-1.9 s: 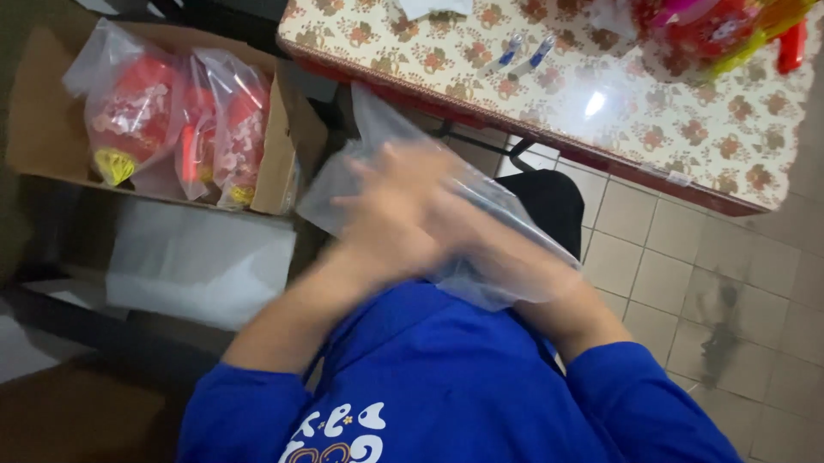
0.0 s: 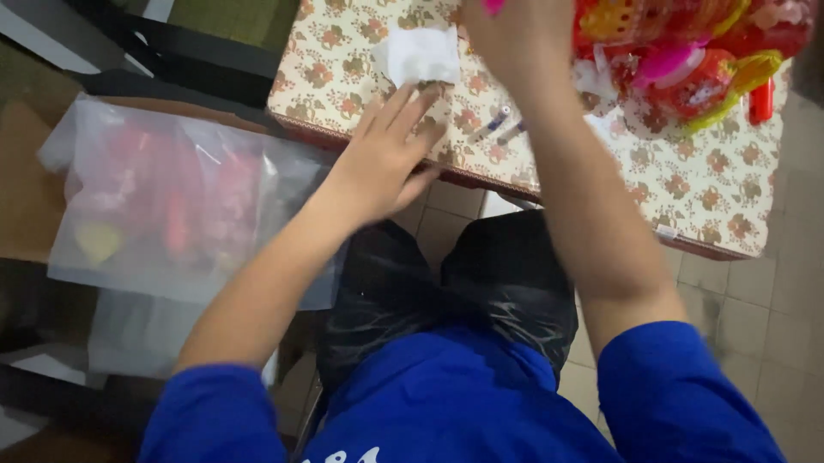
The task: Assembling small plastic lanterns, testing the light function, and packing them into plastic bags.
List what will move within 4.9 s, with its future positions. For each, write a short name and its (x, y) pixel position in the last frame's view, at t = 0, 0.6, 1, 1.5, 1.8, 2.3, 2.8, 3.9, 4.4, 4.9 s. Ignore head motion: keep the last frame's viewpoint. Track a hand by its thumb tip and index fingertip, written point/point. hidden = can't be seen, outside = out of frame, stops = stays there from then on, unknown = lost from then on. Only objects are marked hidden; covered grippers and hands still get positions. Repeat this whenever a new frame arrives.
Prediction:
red lantern with pink top and yellow tassel: hidden outside outside outside outside outside outside (322, 283) (371, 292) (319, 288)
orange-red lantern handle: hidden hidden hidden (472, 114) (472, 114) (472, 114) (408, 151) (350, 364) (369, 351) (363, 339)
left hand: (435, 168)/(442, 122) (426, 97)/(426, 35) (463, 64)/outside (458, 36)/outside (426, 29)/outside (414, 48)/outside (449, 144)/(436, 86) (319, 315)/(336, 297) (332, 294)/(359, 259) (337, 303)/(351, 291)

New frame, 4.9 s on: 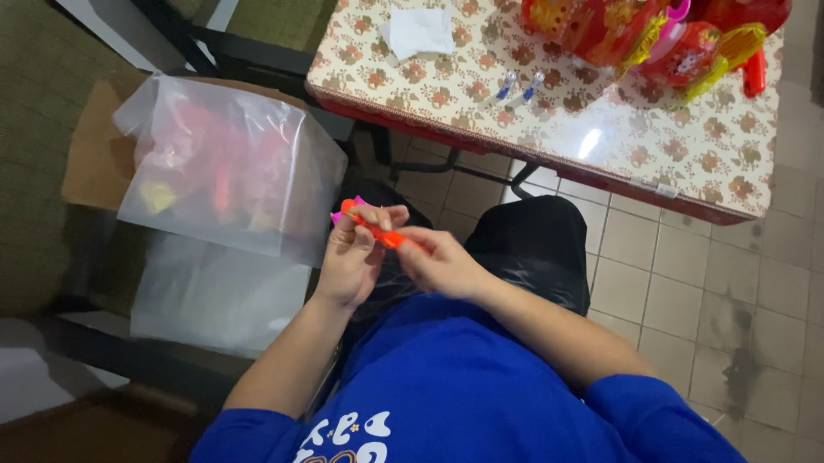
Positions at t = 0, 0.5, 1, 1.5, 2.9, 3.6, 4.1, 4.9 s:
red lantern with pink top and yellow tassel: (348, 212) (355, 210) (362, 210) (366, 211) (377, 208) (359, 201) (354, 201) (363, 208)
orange-red lantern handle: (385, 235) (398, 242) (397, 238) (399, 235) (408, 218) (391, 204) (396, 210) (400, 215)
blue and silver battery: (506, 87) (506, 87) (506, 87) (506, 87) (506, 87) (508, 85) (432, 193) hidden
blue and silver battery: (533, 87) (533, 87) (533, 87) (533, 87) (533, 87) (524, 87) (450, 186) (427, 193)
left hand: (363, 225)/(375, 220) (372, 229)/(384, 224) (378, 233)/(389, 228) (385, 229)/(392, 225) (393, 234)/(407, 212) (380, 219)/(398, 208) (397, 220)/(403, 214) (403, 226)/(413, 220)
right hand: (401, 243)/(390, 246) (405, 240)/(396, 248) (404, 235)/(395, 254) (395, 248)/(399, 236) (412, 227)/(410, 202) (503, 89)/(508, 67) (423, 212)/(424, 190) (406, 204)/(395, 173)

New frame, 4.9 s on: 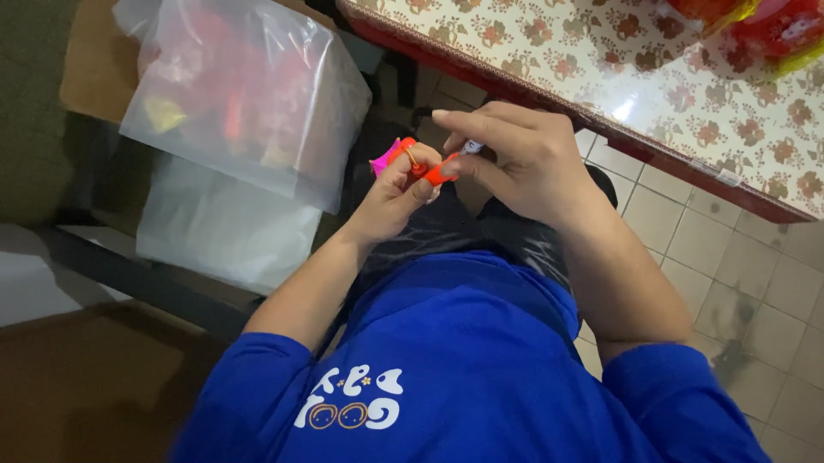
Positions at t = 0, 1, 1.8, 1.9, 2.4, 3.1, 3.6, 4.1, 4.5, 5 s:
red lantern with pink top and yellow tassel: (390, 157) hidden (368, 124) (368, 122) (418, 173) (412, 177) (361, 129) (417, 168) (367, 117) (417, 180)
orange-red lantern handle: (439, 171) (434, 159) (428, 151) (428, 150) (419, 148) (419, 151) (426, 152) (434, 150) (431, 153) (421, 155)
blue and silver battery: (470, 148) (427, 146) hidden hidden hidden hidden hidden hidden hidden hidden
left hand: (433, 182)/(443, 177) (386, 124)/(409, 84) (413, 144)/(427, 105) (411, 141)/(426, 102) (393, 138)/(429, 110) (392, 139)/(422, 127) (402, 137)/(421, 130) (403, 130)/(422, 98) (412, 143)/(413, 112) (398, 138)/(415, 118)
right hand: (443, 159)/(437, 119) (438, 174)/(422, 158) (428, 172)/(435, 140) (431, 172)/(436, 140) (432, 174)/(441, 175) (445, 166)/(425, 182) (445, 172)/(438, 165) (431, 166)/(442, 139) (428, 171)/(449, 159) (434, 175)/(419, 166)

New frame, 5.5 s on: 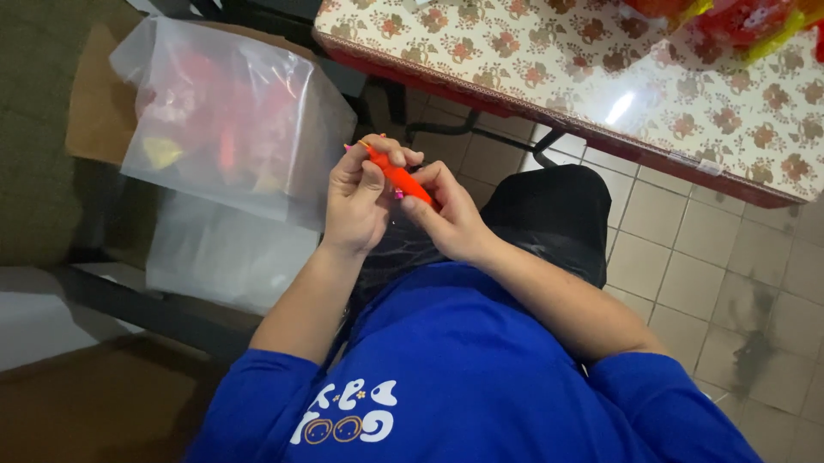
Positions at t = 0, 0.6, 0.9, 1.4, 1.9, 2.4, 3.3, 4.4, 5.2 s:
red lantern with pink top and yellow tassel: (398, 194) (368, 170) (353, 158) (415, 180) (393, 192) (397, 204) (348, 156) (378, 180) (314, 146)
orange-red lantern handle: (402, 179) (403, 184) (410, 188) (402, 186) (402, 178) (399, 180) (406, 177) (407, 235) (467, 256)
left hand: (371, 166)/(390, 148) (378, 159)/(397, 144) (379, 163)/(401, 150) (373, 165)/(395, 153) (387, 172)/(397, 151) (388, 176)/(397, 154) (392, 176)/(396, 153) (343, 176)/(413, 201) (335, 168)/(384, 149)
right hand: (408, 201)/(404, 190) (410, 192)/(400, 194) (427, 177)/(404, 205) (426, 187)/(407, 217) (415, 187)/(407, 203) (412, 192)/(402, 204) (408, 193)/(408, 180) (411, 249)/(405, 243) (470, 251)/(457, 262)

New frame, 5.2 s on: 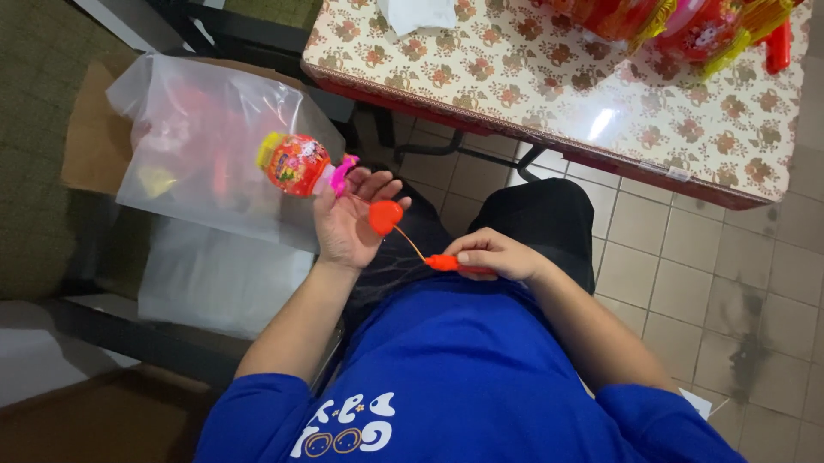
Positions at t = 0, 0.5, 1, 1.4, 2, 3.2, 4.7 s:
orange-red lantern handle: (453, 264) (443, 255) (440, 239) (443, 246) stops
left hand: (322, 184)/(369, 165) (366, 200)/(368, 160) (375, 204)/(355, 135) (375, 200)/(358, 132) stops
right hand: (455, 259)/(444, 271) (442, 243)/(423, 251) (444, 238)/(429, 247) stops

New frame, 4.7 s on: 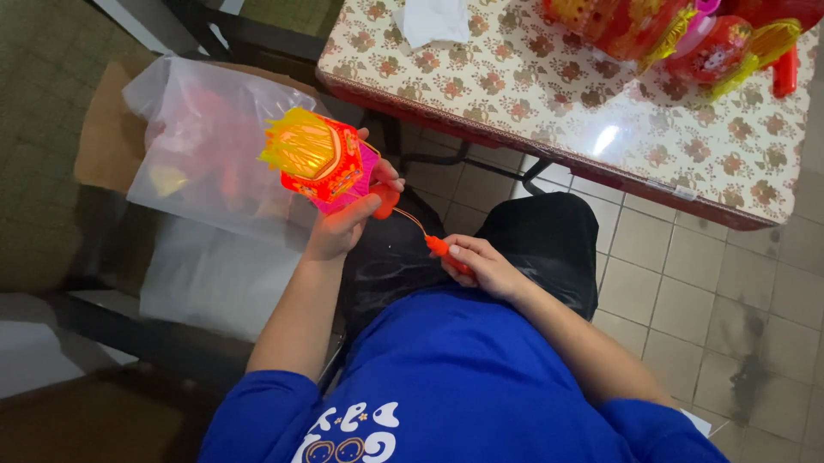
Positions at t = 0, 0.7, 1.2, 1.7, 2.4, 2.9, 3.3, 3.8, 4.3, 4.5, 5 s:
red lantern with pink top and yellow tassel: (321, 159) (321, 159) (319, 158) (322, 159) (323, 160) (324, 161) (329, 161) (330, 169) (340, 175) (341, 171) (372, 195)
left hand: (380, 205)/(364, 137) (382, 200)/(364, 134) (381, 203)/(364, 137) (382, 206)/(364, 137) (382, 205)/(365, 137) (384, 207)/(363, 141) (387, 210)/(372, 152) (387, 208)/(375, 165) (397, 219)/(377, 159) (394, 222)/(377, 152) (411, 249)/(395, 188)
right hand: (450, 248)/(434, 258) (451, 247)/(435, 258) (451, 247)/(434, 256) (451, 248)/(434, 257) (453, 238)/(437, 247) (455, 238)/(436, 241) (457, 239)/(436, 241) (457, 241)/(437, 245) (454, 242)/(435, 247) (447, 243)/(429, 244) (447, 242)/(435, 227)

